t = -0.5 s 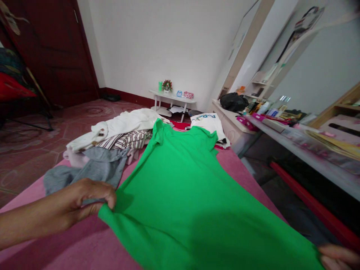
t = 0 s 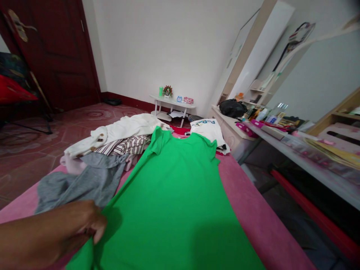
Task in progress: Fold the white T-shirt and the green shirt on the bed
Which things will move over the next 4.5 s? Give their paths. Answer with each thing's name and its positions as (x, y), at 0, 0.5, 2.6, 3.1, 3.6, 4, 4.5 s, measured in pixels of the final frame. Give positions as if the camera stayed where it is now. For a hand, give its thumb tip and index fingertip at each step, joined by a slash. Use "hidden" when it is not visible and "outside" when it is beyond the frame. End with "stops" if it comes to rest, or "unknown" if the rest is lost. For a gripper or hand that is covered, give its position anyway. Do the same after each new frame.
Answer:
green T-shirt: (181, 194) (180, 190) (169, 183) (185, 181) stops

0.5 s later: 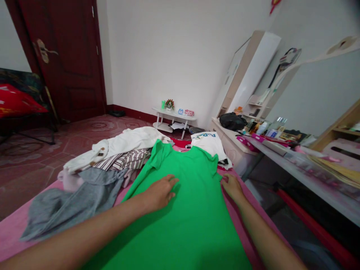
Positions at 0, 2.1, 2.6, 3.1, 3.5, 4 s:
green T-shirt: (180, 210) (168, 201) (186, 200) (185, 202) stops
right hand: (224, 181)/(222, 176) (156, 153)/(159, 149) (180, 157)/(184, 149) (183, 160)/(186, 152) (189, 163)/(193, 155) (175, 163)/(172, 157)

